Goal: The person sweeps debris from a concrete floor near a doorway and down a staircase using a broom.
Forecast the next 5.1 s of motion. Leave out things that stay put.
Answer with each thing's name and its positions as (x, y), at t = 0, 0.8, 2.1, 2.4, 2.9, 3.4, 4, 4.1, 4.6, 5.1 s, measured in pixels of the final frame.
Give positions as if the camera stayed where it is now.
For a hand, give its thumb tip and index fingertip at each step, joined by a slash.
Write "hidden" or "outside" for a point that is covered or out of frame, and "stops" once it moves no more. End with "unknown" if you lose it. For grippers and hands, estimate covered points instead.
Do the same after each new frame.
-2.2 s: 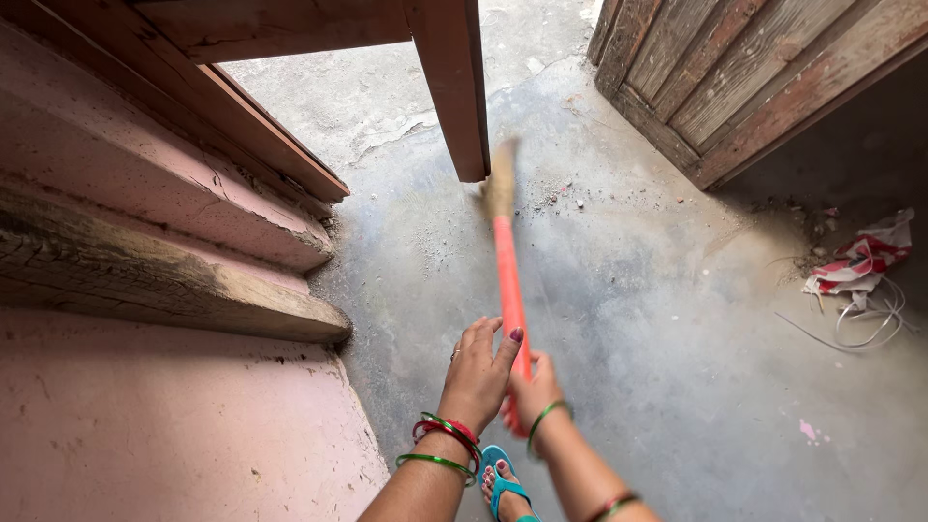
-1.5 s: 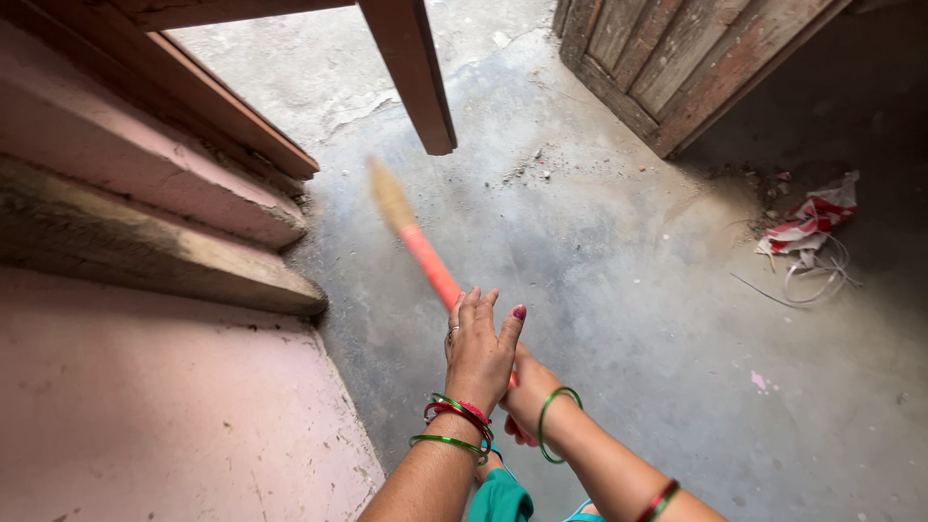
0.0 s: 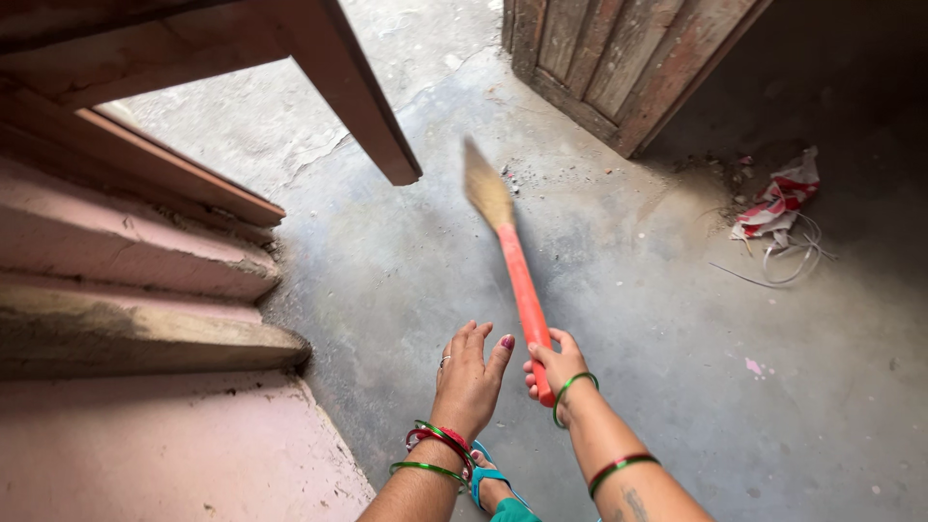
grass broom with orange handle: (513, 261) (431, 331) (567, 304) (708, 287) (921, 343) (841, 244) (556, 296) (556, 298) (733, 271) (542, 282)
left hand: (507, 341)/(486, 326) (541, 348)/(516, 331) (674, 376)/(636, 352) (780, 374)/(731, 340) outside outside (713, 329)/(683, 316) (701, 330)/(670, 318) (774, 340)/(732, 324) (722, 313)/(686, 298)
right hand: (532, 345)/(543, 332) (500, 422)/(498, 418) (617, 397)/(617, 373) (734, 378)/(728, 340) outside/(918, 421) (890, 380)/(839, 383) (655, 428)/(660, 397) (655, 417)/(659, 403) (751, 394)/(773, 380) (645, 388)/(646, 367)

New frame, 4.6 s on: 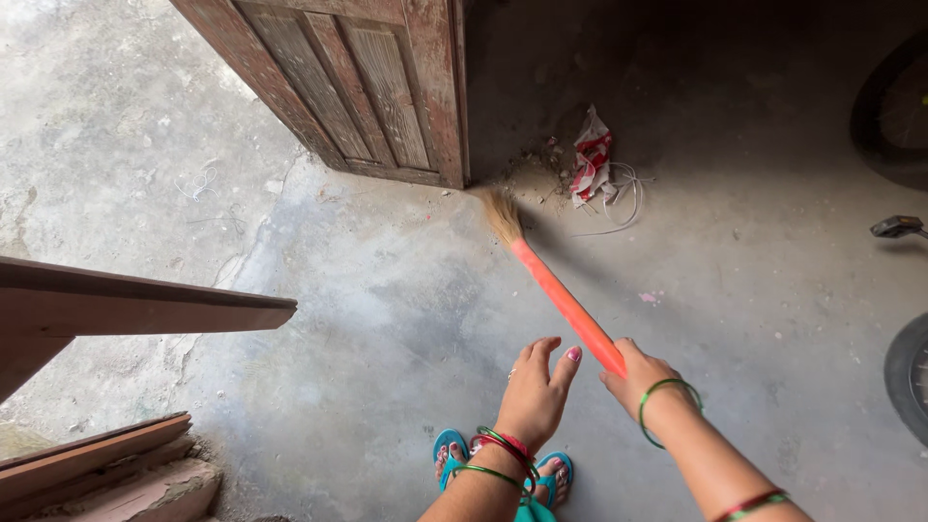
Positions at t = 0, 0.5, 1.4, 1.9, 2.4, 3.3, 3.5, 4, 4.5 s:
grass broom with orange handle: (548, 283) (418, 374) (293, 240) (366, 231) (484, 257) (330, 296) (405, 272) (535, 278) (523, 323)
left hand: (574, 351)/(555, 340) (536, 346)/(517, 336) (338, 255)/(343, 252) (344, 258)/(345, 256) (434, 303)/(430, 297) (400, 314)/(392, 304) (408, 303)/(401, 292) (488, 336)/(475, 317) (580, 380)/(561, 353)
right hand: (606, 374)/(618, 350) (536, 414)/(533, 392) (362, 263)/(358, 280) (397, 291)/(411, 291) (505, 337)/(523, 332) (397, 361)/(401, 344) (453, 344)/(459, 330) (556, 351)/(573, 344) (600, 418)/(608, 394)

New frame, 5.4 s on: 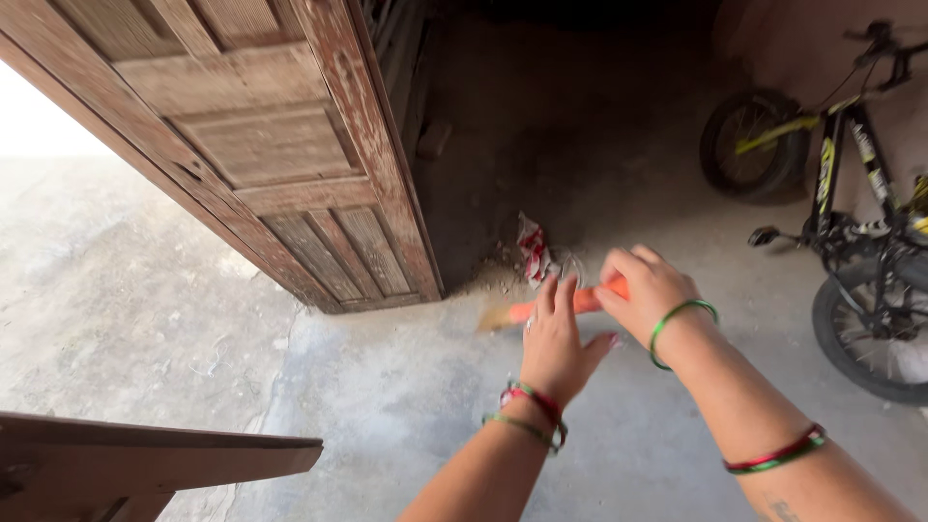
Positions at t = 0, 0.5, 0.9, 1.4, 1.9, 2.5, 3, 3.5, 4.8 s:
grass broom with orange handle: (577, 302) (468, 254) (377, 167) (326, 89) (343, 85) (310, 113) (248, 217) (174, 268) (125, 394)
weathered wooden panel door: (254, 138) (254, 138) (254, 138) (254, 138) outside outside outside (14, 23) outside
left hand: (612, 340)/(571, 278) (501, 162)/(485, 162) (399, 72)/(387, 64) outside outside (280, 14)/(266, 22) (189, 88)/(181, 98) (78, 146)/(71, 150) (13, 264)/outside
right hand: (602, 294)/(612, 282) (483, 123)/(504, 94) (407, 54)/(426, 8) outside outside outside outside outside outside

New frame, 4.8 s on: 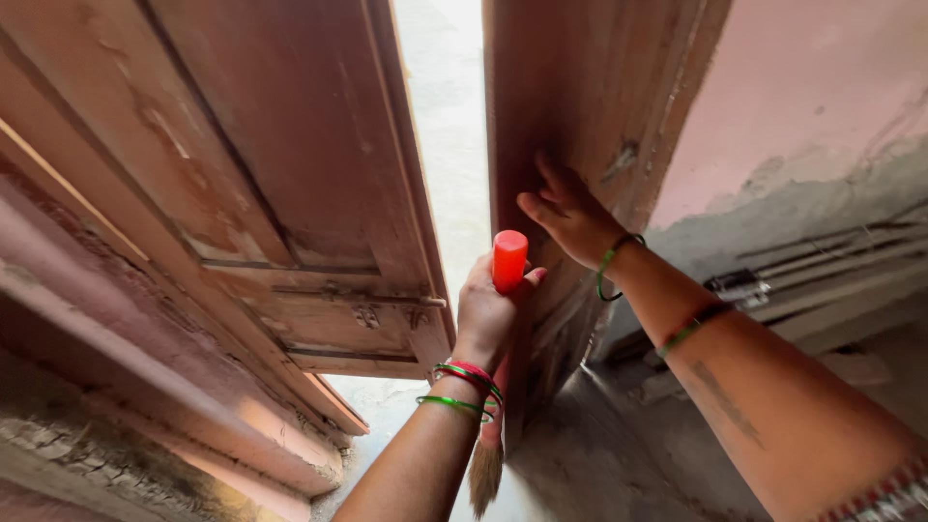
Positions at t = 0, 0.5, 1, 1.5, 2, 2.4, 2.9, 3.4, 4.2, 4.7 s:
grass broom with orange handle: (497, 377) (487, 400) (445, 418) (488, 455) (536, 371) (671, 397) (623, 432) (563, 407) (555, 411) (550, 409)
weathered wooden panel door: (580, 174) (559, 181) (550, 185) (550, 185) (550, 185) (550, 185) (550, 185) (532, 240) (512, 277) (501, 285)
brown wooden door with bolt and broken bottom: (276, 188) (276, 188) (304, 185) (243, 246) (247, 408) stops
left hand: (541, 271)/(520, 262) (508, 321)/(497, 315) (480, 340)/(469, 327) (512, 379)/(505, 360) (568, 378)/(553, 370) (717, 398)/(687, 388) (608, 429)/(615, 419) (537, 358)/(536, 337) (520, 349)/(517, 325) (526, 355)/(519, 330)
right hand: (521, 200)/(542, 152) (467, 185)/(490, 170) (400, 196)/(417, 194) (313, 376)/(315, 337) (567, 338)/(573, 358) (664, 397)/(628, 421) (610, 454)/(614, 458) (533, 448)/(544, 449) (531, 438)/(543, 440) (521, 440)/(531, 444)

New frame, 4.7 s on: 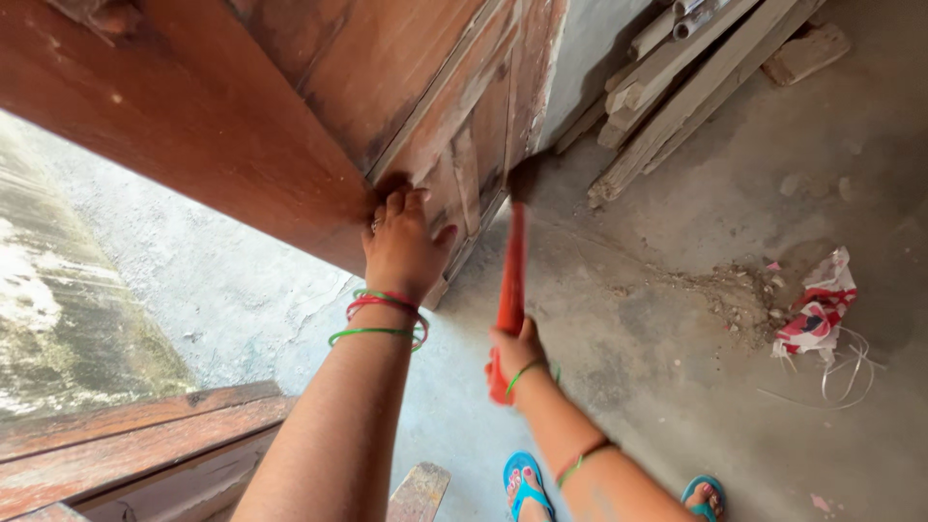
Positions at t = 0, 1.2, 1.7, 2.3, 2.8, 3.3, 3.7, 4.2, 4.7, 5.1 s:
grass broom with orange handle: (512, 276) (539, 284) (624, 302) (690, 328) (614, 357) (801, 339) (755, 350) (664, 317) (651, 302) (835, 341)
weathered wooden panel door: (341, 123) (350, 80) (345, 47) (454, 65) (350, 145) stops
left hand: (453, 230)/(424, 190) (460, 237)/(439, 204) (463, 244)/(440, 212) (524, 257)/(505, 223) (660, 321)/(640, 284) (705, 355)/(685, 320) (733, 358)/(711, 320) (702, 365)/(679, 323) (719, 368)/(698, 332) (752, 382)/(733, 345)
right hand: (490, 335)/(504, 331) (531, 340)/(541, 337) (585, 351)/(597, 355) (655, 391)/(667, 388) (643, 446)/(655, 407) (789, 409)/(808, 394) (791, 450)/(795, 409) (685, 406)/(691, 373) (699, 414)/(700, 383) (830, 418)/(823, 408)

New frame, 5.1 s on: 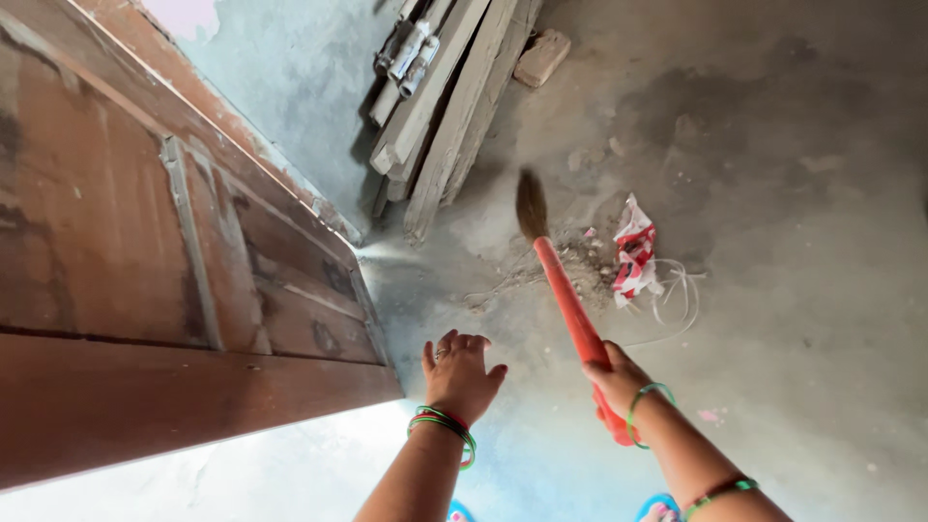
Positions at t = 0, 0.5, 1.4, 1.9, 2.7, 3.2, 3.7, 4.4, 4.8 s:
grass broom with orange handle: (567, 300) (547, 346) (521, 332) (637, 265) (777, 284) (778, 191) (791, 201) (716, 259) (750, 213)
crumpled red and white wrapper: (634, 252) (634, 252) (634, 252) (634, 252) (634, 252) (724, 171) (763, 159) stops
looped white string: (673, 297) (673, 297) (673, 297) (673, 297) (673, 297) (709, 239) (745, 217) stops
pile of dirt and grit: (573, 268) (573, 268) (573, 268) (573, 268) (573, 268) (655, 188) outside stops
left hand: (501, 370)/(484, 343) (655, 359)/(624, 332) (625, 363)/(597, 341) (623, 346)/(598, 325) (887, 327)/(843, 304) (811, 329)/(772, 311) (827, 289)/(787, 268) (718, 290)/(685, 268) (717, 285)/(684, 263)
right hand: (583, 366)/(586, 357) (676, 434)/(655, 390) (626, 418)/(617, 377) (683, 328)/(686, 316) (896, 325)/(868, 300) (827, 240)/(827, 238) (866, 252)/(836, 244) (804, 298)/(782, 281) (806, 264)/(788, 254)

